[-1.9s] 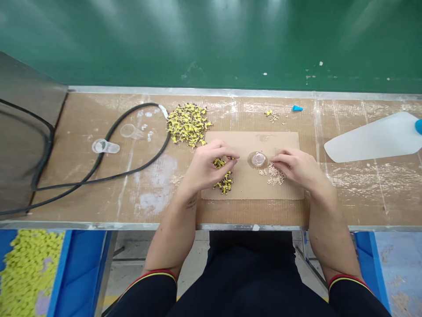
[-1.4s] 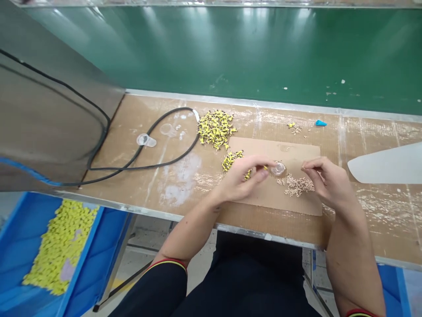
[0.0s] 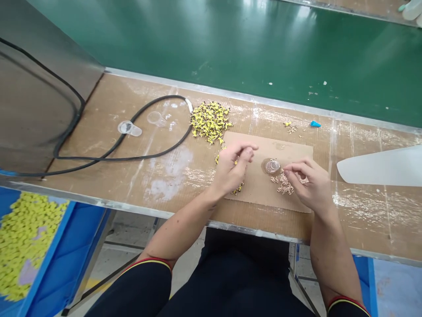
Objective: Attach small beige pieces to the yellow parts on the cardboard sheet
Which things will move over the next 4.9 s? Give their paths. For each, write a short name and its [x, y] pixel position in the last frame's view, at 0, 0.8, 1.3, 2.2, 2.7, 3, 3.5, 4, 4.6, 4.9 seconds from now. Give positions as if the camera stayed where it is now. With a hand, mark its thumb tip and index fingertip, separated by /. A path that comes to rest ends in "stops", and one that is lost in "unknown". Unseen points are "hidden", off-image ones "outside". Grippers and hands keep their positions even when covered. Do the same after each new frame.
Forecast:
small yellow and black part: hidden [251, 147] [270, 169] [279, 176] [279, 175] [278, 178] [279, 179] [280, 177] hidden hidden
small beige piece: [283, 168] [277, 167] [289, 172] [281, 177] [281, 175] hidden hidden hidden hidden hidden
left hand: [253, 149]/[259, 151] [257, 152]/[251, 143] [278, 172]/[271, 169] [282, 179]/[278, 178] [277, 179]/[279, 178] [274, 177]/[279, 180] [274, 178]/[279, 182] [277, 180]/[280, 183] [201, 119]/[201, 116] [229, 148]/[234, 144]
right hand: [285, 171]/[281, 173] [280, 168]/[277, 169] [289, 171]/[288, 174] [281, 177]/[280, 180] [282, 176]/[280, 179] [282, 176]/[279, 179] [281, 177]/[280, 180] [279, 179]/[280, 181] [309, 166]/[307, 165] [295, 176]/[293, 171]

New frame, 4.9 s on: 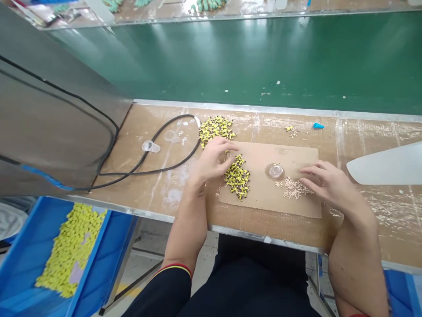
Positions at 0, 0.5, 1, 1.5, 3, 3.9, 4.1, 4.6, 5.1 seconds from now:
small yellow and black part: hidden hidden hidden hidden hidden [250, 154] [257, 160] [271, 173] [272, 177]
left hand: [233, 156]/[238, 152] [240, 160]/[249, 155] [246, 153]/[252, 152] [261, 171]/[269, 167] [255, 170]/[260, 163] [256, 157]/[249, 154] [264, 164]/[262, 158] [276, 179]/[274, 174] [278, 186]/[272, 177]
right hand: [300, 179]/[299, 174] [297, 183]/[296, 187] [305, 179]/[304, 183] [305, 175]/[298, 178] [287, 175]/[284, 177] [283, 169]/[282, 171] [286, 170]/[285, 171] [287, 175]/[287, 177] [285, 180]/[286, 181]

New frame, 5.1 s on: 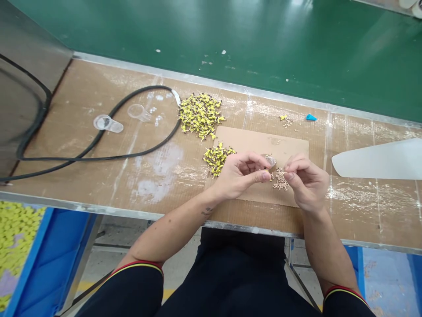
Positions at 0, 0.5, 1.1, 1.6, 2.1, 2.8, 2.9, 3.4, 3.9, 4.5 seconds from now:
left hand: [277, 180]/[268, 170] [276, 175]/[279, 171] [270, 175]/[276, 177] [267, 173]/[275, 177] [272, 174]/[272, 174] [180, 117]/[181, 109] [195, 124]/[199, 118] [232, 162]/[242, 158] [233, 155]/[235, 156] [237, 155]/[245, 153]
right hand: [282, 173]/[283, 175] [278, 175]/[278, 177] [273, 173]/[274, 175] [271, 174]/[274, 178] [290, 170]/[286, 160] [324, 157]/[316, 158] [308, 161]/[303, 164] [293, 171]/[288, 173] [295, 174]/[294, 180] [300, 170]/[291, 169]

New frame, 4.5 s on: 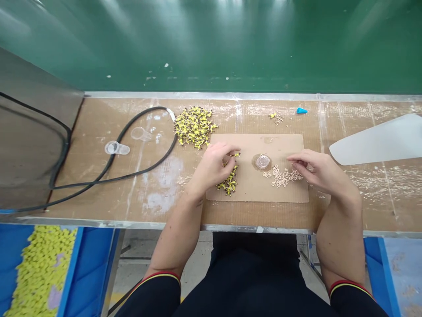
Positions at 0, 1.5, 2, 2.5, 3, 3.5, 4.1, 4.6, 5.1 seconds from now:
small yellow and black part: hidden hidden hidden [211, 152] [222, 148] [251, 156] hidden hidden [236, 144]
small beige piece: hidden hidden hidden hidden hidden [283, 162] [275, 162] [268, 162] [267, 158]
left hand: [232, 158]/[239, 155] [216, 156]/[219, 155] [201, 157]/[206, 154] [206, 157]/[210, 155] [220, 150]/[223, 149] [246, 162]/[254, 171] [262, 169]/[264, 180] [255, 159]/[259, 163] [242, 151]/[239, 139]
right hand: [294, 164]/[287, 165] [291, 162]/[291, 168] [291, 162]/[290, 169] [289, 163]/[283, 165] [291, 163]/[286, 168] [286, 159]/[281, 162] [264, 175]/[258, 175] [271, 164]/[266, 164] [269, 158]/[268, 161]

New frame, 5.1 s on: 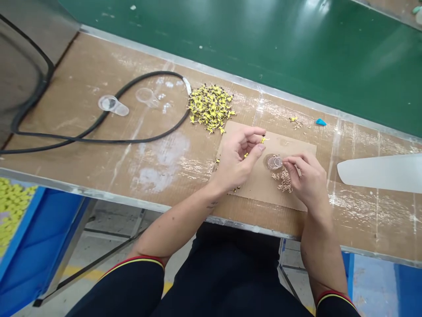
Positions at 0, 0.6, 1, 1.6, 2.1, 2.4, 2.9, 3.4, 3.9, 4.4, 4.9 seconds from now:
small yellow and black part: [263, 139] [276, 160] [278, 168] [282, 171] [285, 174] [285, 173] [284, 172] [283, 173] [282, 174] [282, 172] [284, 176]
small beige piece: [282, 161] [294, 165] [290, 170] [293, 172] [288, 173] [287, 173] hidden hidden hidden hidden hidden
left hand: [267, 147]/[267, 135] [284, 170]/[276, 154] [291, 174]/[274, 172] [288, 173]/[278, 167] [289, 179]/[282, 172] [288, 179]/[282, 171] [288, 177]/[285, 174] [287, 177]/[284, 175] [281, 174]/[284, 179] [287, 176]/[283, 175] [290, 179]/[278, 173]
right hand: [284, 162]/[281, 164] [294, 165]/[291, 166] [292, 171]/[288, 173] [293, 172]/[290, 174] [288, 172]/[286, 176] [286, 173]/[286, 175] [285, 171]/[283, 174] [284, 172]/[284, 174] [281, 172]/[283, 179] [285, 172]/[285, 179] [286, 175]/[284, 176]

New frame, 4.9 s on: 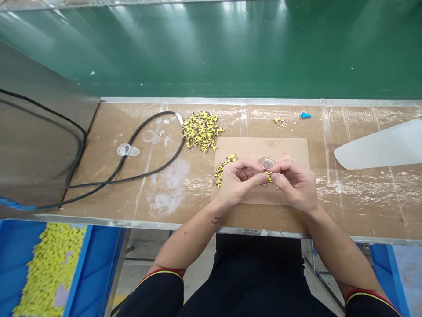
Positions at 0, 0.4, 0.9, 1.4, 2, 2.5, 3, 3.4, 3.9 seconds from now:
small yellow and black part: [268, 176] [224, 143] hidden hidden hidden hidden hidden hidden hidden
small beige piece: hidden hidden hidden hidden hidden [271, 178] [270, 177] [273, 175] [272, 162]
left hand: [271, 178]/[263, 175] [224, 144]/[220, 143] [186, 135]/[187, 131] [240, 166]/[242, 164] [234, 152]/[235, 159] [274, 182]/[271, 181] [271, 181]/[269, 181] [267, 174]/[265, 175] [245, 155]/[244, 149]
right hand: [271, 175]/[269, 176] [283, 169]/[280, 169] [294, 163]/[293, 167] [282, 169]/[278, 170] [287, 166]/[287, 171] [274, 180]/[286, 179] [270, 180]/[271, 174] [276, 175]/[273, 180] [276, 162]/[272, 165]

